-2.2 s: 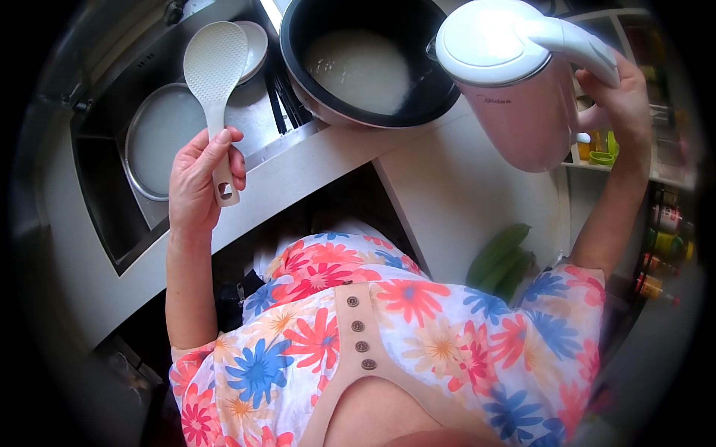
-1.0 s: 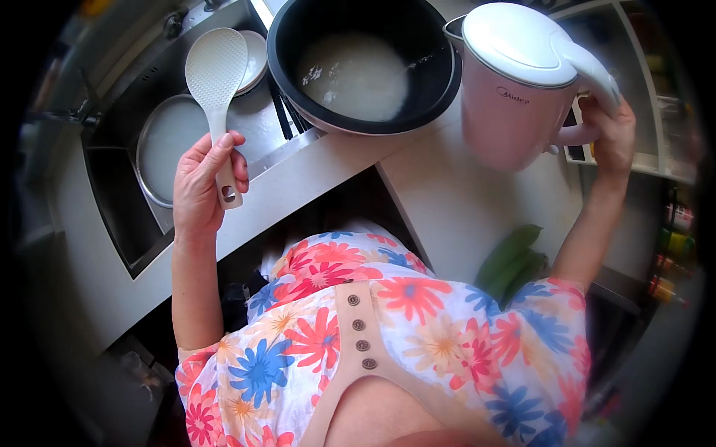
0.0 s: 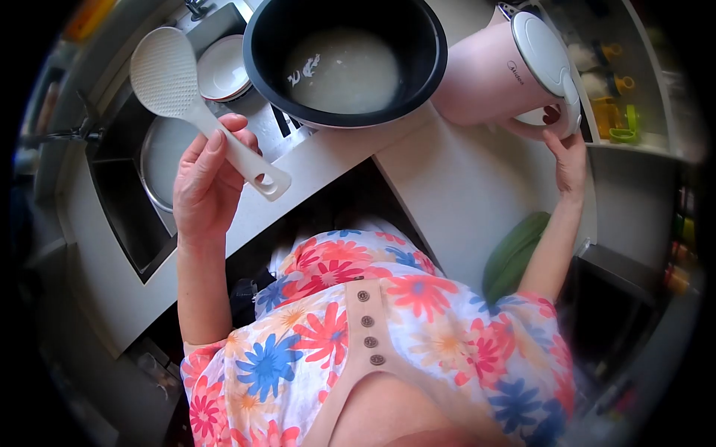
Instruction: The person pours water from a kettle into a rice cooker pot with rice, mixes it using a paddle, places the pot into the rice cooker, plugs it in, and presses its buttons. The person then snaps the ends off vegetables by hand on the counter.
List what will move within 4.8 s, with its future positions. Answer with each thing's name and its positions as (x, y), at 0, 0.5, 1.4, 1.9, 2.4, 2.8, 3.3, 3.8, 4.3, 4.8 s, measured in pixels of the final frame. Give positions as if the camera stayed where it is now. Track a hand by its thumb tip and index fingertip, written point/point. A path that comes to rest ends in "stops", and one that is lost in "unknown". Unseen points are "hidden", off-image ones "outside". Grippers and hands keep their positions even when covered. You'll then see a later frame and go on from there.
pink electric kettle: (500, 74) (516, 78) stops
white rice paddle: (192, 105) (290, 108) (390, 30) (372, 34) (375, 22) (382, 17) (386, 78) (397, 35) (396, 37) (417, 35)
left hand: (213, 136)/(240, 119) (328, 160)/(352, 140) (328, 176)/(345, 166) (328, 172)/(344, 163) (320, 173)/(335, 165) stops
right hand: (551, 125)/(558, 110) (354, 202)/(343, 169) (442, 17)/(442, 18) (407, 42)/(418, 42) (414, 21)/(417, 21) (414, 24)/(419, 23) (434, 70)/(435, 69) (441, 38)/(444, 39) (460, 49)/(460, 47) (466, 25)/(462, 21)

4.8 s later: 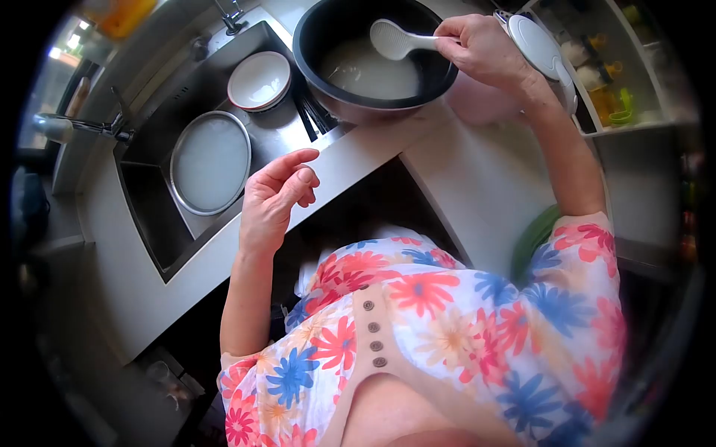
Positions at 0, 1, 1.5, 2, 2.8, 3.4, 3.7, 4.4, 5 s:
black inner pot with rice: (374, 58) (374, 58) (374, 58) (374, 58) (370, 53) (294, 157) (251, 291) (282, 389) (259, 429)
right hand: (444, 27)/(442, 25) (142, 274)/(139, 254) (153, 264)/(150, 255) (224, 146)/(227, 137) (446, 56)/(439, 58) (404, 131)/(396, 116) (327, 269)/(325, 246) (313, 382)/(310, 366) (283, 439)/(282, 429)

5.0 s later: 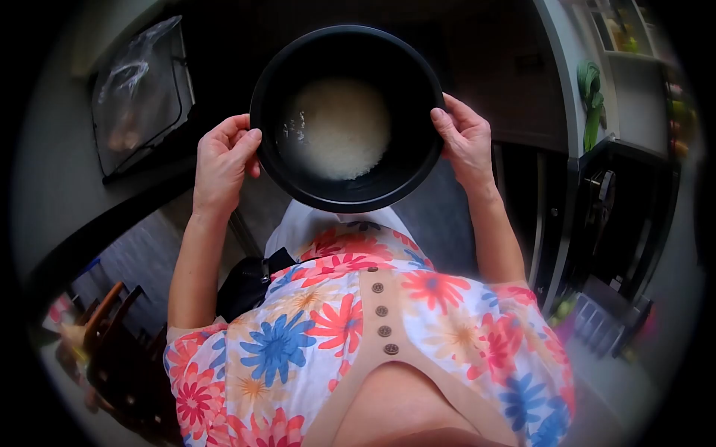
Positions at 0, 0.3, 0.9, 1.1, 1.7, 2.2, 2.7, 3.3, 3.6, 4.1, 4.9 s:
black inner pot with rice: (347, 117) (301, 198) (207, 303) (165, 330) (88, 337) (50, 315) hidden hidden hidden hidden hidden
left hand: (260, 126)/(264, 118) (224, 218)/(226, 205) (169, 309)/(171, 299) (143, 334)/(144, 326) (89, 353)/(87, 348) (52, 331)/(51, 327) unknown
right hand: (435, 110)/(431, 92) (382, 178)/(382, 156) (255, 305)/(255, 281) (198, 327)/(196, 308) (86, 332)/(81, 317) (44, 310)/(41, 298) unknown

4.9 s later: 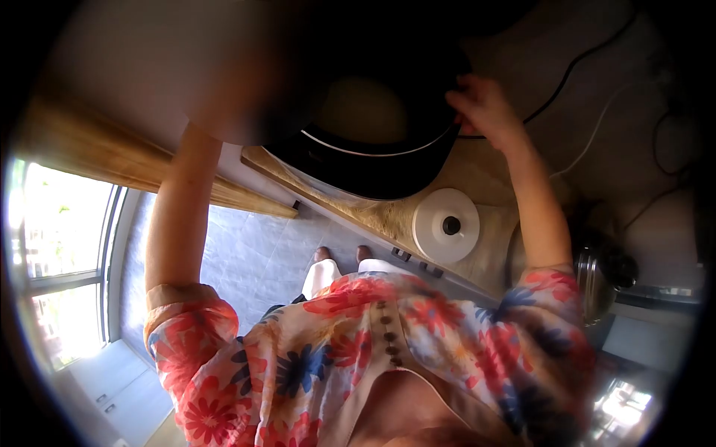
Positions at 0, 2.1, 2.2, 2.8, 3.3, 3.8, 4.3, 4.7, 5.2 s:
black inner pot with rice: (375, 95) (354, 104) (354, 104) hidden hidden hidden hidden hidden hidden
black rice cooker lid: hidden (503, 26) (441, 9) (383, 71) (378, 81) stops
white power plug with cord: (667, 82) (667, 82) (667, 82) (667, 82) (667, 82) hidden hidden hidden (498, 234)
left hand: (281, 67)/(277, 68) (173, 82)/(173, 58) (150, 76)/(149, 52) (326, 67)/(327, 48) (329, 75)/(329, 54) stops

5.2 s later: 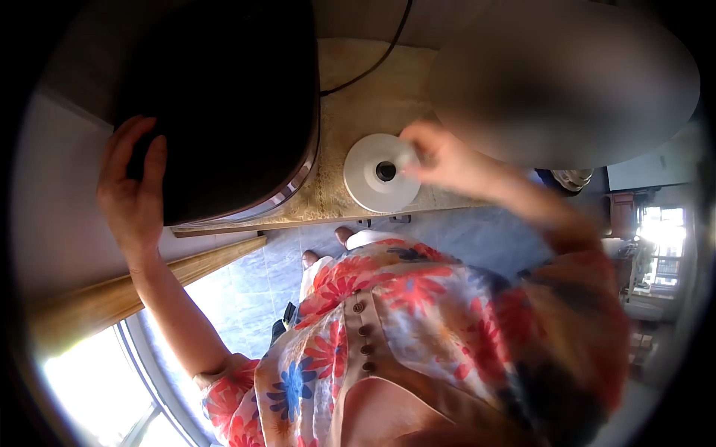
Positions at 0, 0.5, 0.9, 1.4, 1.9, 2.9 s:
white power plug with cord: (407, 163) (327, 195) stops
left hand: (157, 140)/(150, 121) (153, 149)/(146, 130) (154, 152)/(146, 134) (154, 153)/(147, 133) (154, 149)/(148, 130) (155, 141)/(150, 125)
right hand: (406, 168)/(412, 149) outside unknown

